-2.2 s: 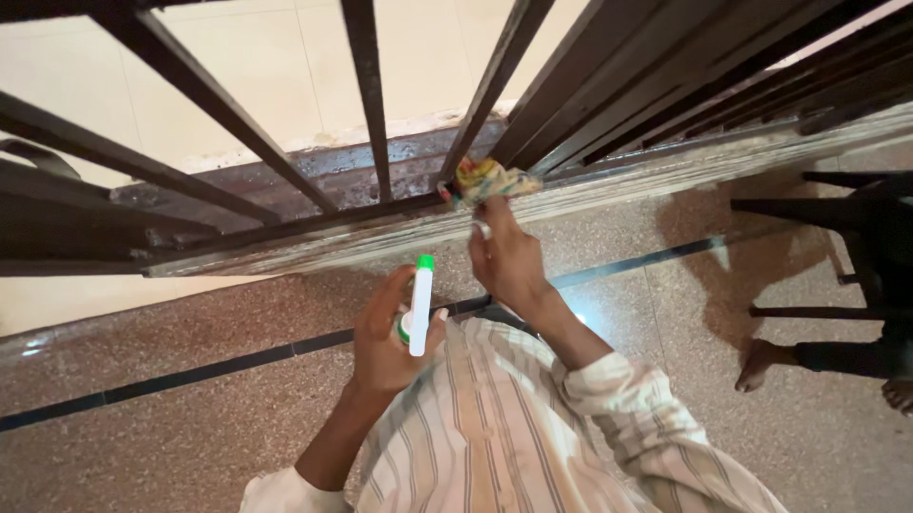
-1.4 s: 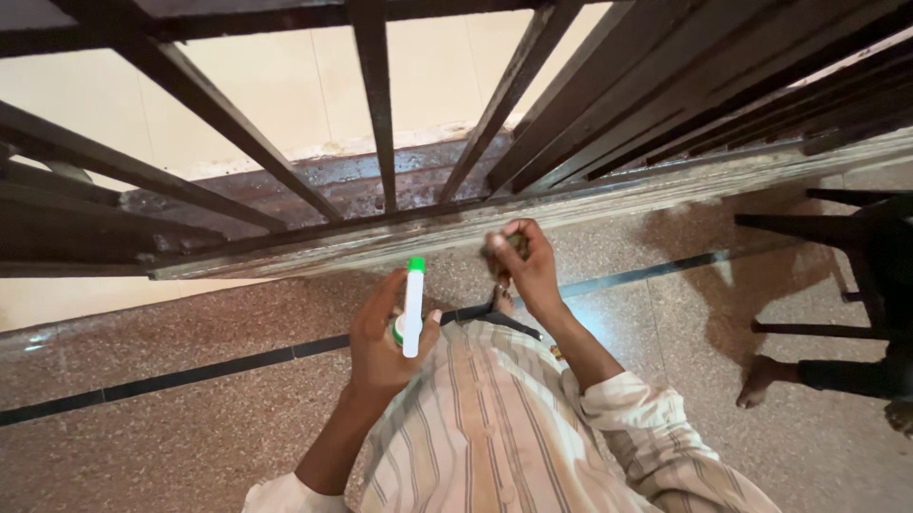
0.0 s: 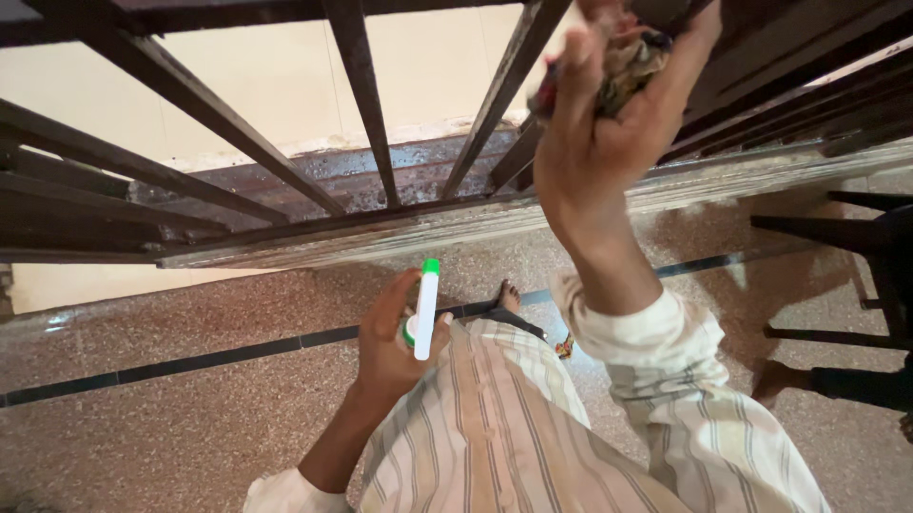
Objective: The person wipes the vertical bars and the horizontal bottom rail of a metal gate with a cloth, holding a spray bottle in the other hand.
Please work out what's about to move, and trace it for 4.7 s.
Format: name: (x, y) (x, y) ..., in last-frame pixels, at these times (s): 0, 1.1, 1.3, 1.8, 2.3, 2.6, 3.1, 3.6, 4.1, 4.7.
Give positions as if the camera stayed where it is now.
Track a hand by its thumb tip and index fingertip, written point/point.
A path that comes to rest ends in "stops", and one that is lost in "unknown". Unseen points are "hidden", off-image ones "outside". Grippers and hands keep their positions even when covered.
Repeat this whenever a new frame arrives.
spray bottle with white and green trigger head: (422, 322) (391, 305) (391, 308) (388, 313) (380, 305) (404, 312) (428, 314) (444, 319) (460, 333) (440, 331)
multicoloured cloth: (616, 68) (482, 227) (427, 196) (445, 181) (407, 194) (392, 197) (513, 206) (493, 198) (481, 197) (455, 237)
left hand: (444, 324)/(419, 271) (423, 292)/(399, 244) (424, 296)/(400, 246) (416, 299)/(379, 244) (403, 282)/(374, 232) (431, 295)/(413, 250) (459, 305)/(439, 256) (475, 307)/(447, 258) (484, 328)/(459, 279) (466, 323)/(440, 274)
right hand: (598, 46)/outside (465, 228)/(473, 200) (429, 206)/(420, 179) (459, 200)/(441, 164) (445, 223)/(412, 177) (414, 212)/(390, 169) (506, 227)/(516, 195) (503, 217)/(504, 182) (491, 227)/(489, 182) (466, 248)/(454, 219)

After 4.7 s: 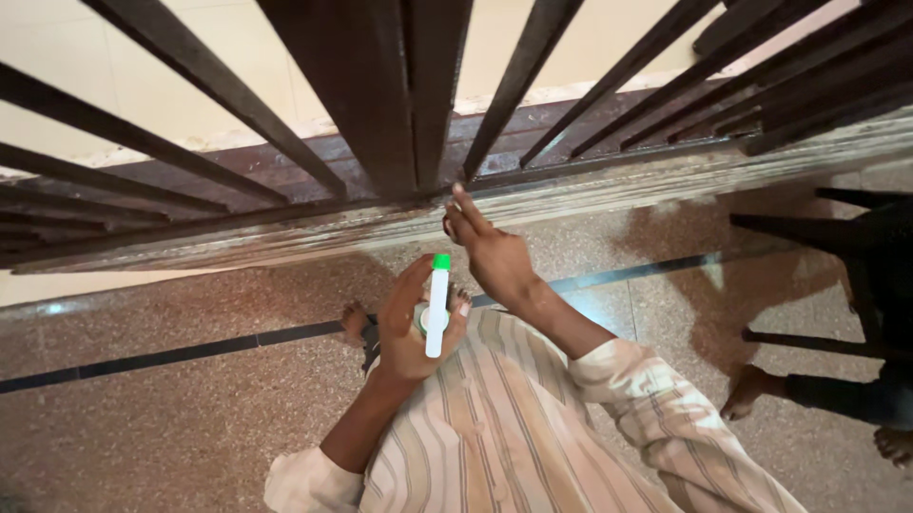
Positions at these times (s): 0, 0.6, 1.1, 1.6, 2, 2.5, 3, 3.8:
multicoloured cloth: (451, 222) (479, 195) (461, 175) (522, 192) (650, 56) (518, 105) (573, 84) (658, 7)
right hand: (462, 234)/(450, 204) (478, 212)/(487, 190) (462, 199)/(464, 182) (515, 199)/(535, 188) (666, 41)/(644, 26) (545, 104)/(507, 140) (570, 70)/(566, 37) outside

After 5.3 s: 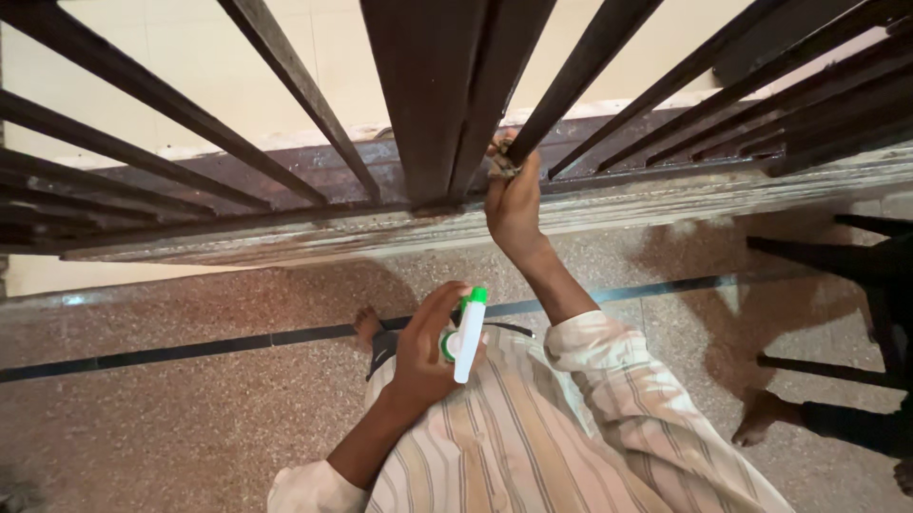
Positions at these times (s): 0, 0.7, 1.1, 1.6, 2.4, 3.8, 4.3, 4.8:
spray bottle with white and green trigger head: (462, 343) (458, 324) (452, 324) (448, 322) (449, 330) (461, 339) (472, 332) (466, 326)
multicoloured cloth: (501, 157) (537, 99) (495, 189) (511, 192) (534, 266) (516, 174) (607, 151) (690, 154)
left hand: (481, 341)/(465, 290) (480, 321)/(459, 268) (475, 319)/(454, 268) (470, 317)/(451, 267) (471, 328)/(454, 278) (478, 337)/(466, 284) (489, 329)/(479, 277) (483, 322)/(465, 274)
right hand: (498, 167)/(507, 143) (535, 96)/(556, 67) (499, 192)/(503, 160) (513, 197)/(526, 173) (555, 246)/(553, 232) (482, 221)/(498, 168) (598, 182)/(589, 172) (672, 164)/(686, 155)

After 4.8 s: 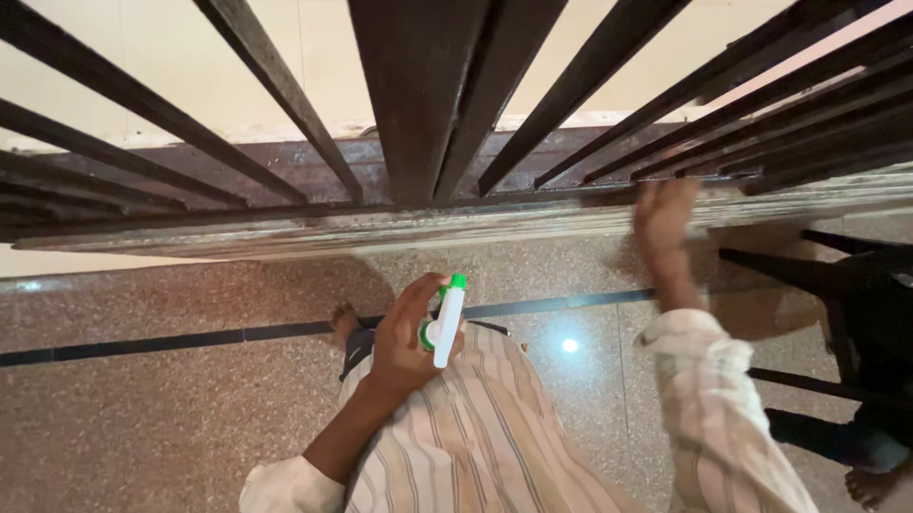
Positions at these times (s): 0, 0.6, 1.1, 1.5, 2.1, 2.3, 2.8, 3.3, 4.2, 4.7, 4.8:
spray bottle with white and green trigger head: (442, 331) (454, 297) (451, 295) (443, 282) (434, 287) (437, 289) (437, 291) (432, 296) (434, 297) (440, 286) (442, 281)
multicoloured cloth: (665, 168) (545, 210) (656, 170) (483, 189) (669, 173) (588, 185) (478, 196) (580, 203) (538, 211) (535, 180) (482, 215)
left hand: (459, 327)/(443, 278) (474, 300)/(454, 254) (471, 298)/(451, 255) (460, 286)/(443, 242) (453, 287)/(436, 248) (456, 289)/(437, 250) (457, 291)/(441, 252) (452, 293)/(433, 254) (455, 295)/(430, 254) (460, 281)/(437, 240) (461, 280)/(439, 241)
right hand: (648, 176)/(661, 169) (554, 205)/(548, 217) (625, 194)/(652, 167) (455, 224)/(471, 189) (664, 190)/(659, 188) (571, 212)/(573, 211) (463, 226)/(460, 195) (582, 205)/(582, 199) (555, 201)/(547, 204) (536, 202)/(532, 201) (490, 228)/(481, 216)

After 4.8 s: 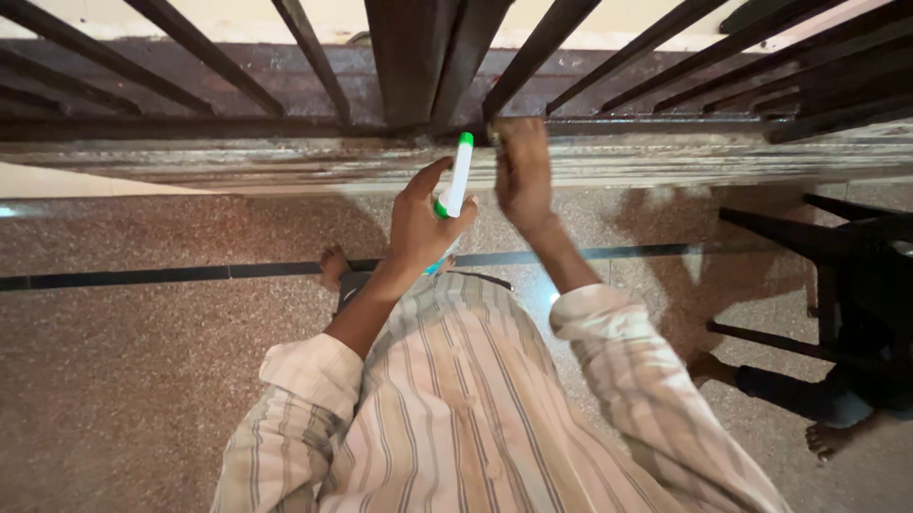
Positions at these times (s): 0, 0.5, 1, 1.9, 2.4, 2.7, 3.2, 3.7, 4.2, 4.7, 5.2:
spray bottle with white and green trigger head: (451, 202) (451, 200) (447, 202) (478, 224) (474, 213) (467, 209) (445, 201) (452, 212) (422, 217) (438, 220) (438, 213)
multicoloured cloth: (498, 134) (522, 218) (515, 197) (520, 178) (502, 151) (497, 175) (542, 174) (547, 161) (536, 119) (510, 95) (514, 117)
left hand: (471, 203)/(450, 160) (471, 199)/(452, 169) (468, 201)/(446, 158) (495, 244)/(507, 191) (494, 233)/(503, 187) (483, 228)/(491, 185) (473, 222)/(485, 178) (473, 232)/(484, 178) (446, 232)/(455, 181) (459, 238)/(469, 190) (462, 229)/(469, 177)
right hand: (505, 150)/(498, 134) (533, 214)/(528, 197) (527, 204)/(523, 175) (499, 210)/(519, 156) (505, 200)/(515, 131) (505, 191)/(501, 180) (598, 183)/(562, 165) (534, 185)/(573, 142) (497, 161)/(515, 111) (506, 151)/(506, 86) (499, 170)/(502, 122)

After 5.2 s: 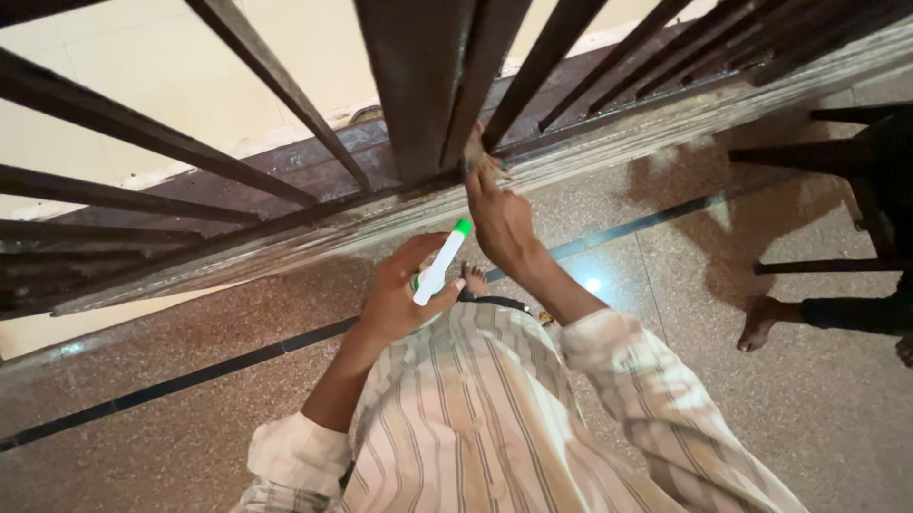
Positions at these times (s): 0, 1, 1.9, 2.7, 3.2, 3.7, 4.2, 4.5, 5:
spray bottle with white and green trigger head: (432, 278) (439, 264) (439, 263) (435, 269) (427, 267) (437, 265) (440, 272) (455, 268) (454, 273)
multicoloured cloth: (485, 157) (481, 156) (481, 151) (469, 150) (510, 194) (494, 164) (698, 95) (516, 157) (688, 94)
left hand: (458, 286)/(451, 237) (462, 269)/(445, 225) (461, 271)/(445, 225) (457, 274)/(436, 231) (450, 271)/(431, 225) (458, 272)/(441, 226) (461, 278)/(444, 232) (475, 274)/(459, 227) (484, 290)/(458, 237)
right hand: (486, 209)/(476, 165) (484, 195)/(475, 152) (477, 192)/(472, 140) (474, 169)/(457, 139) (513, 209)/(510, 188) (495, 194)/(497, 181) (666, 105)/(674, 112) (511, 166)/(511, 163) (679, 88)/(693, 96)

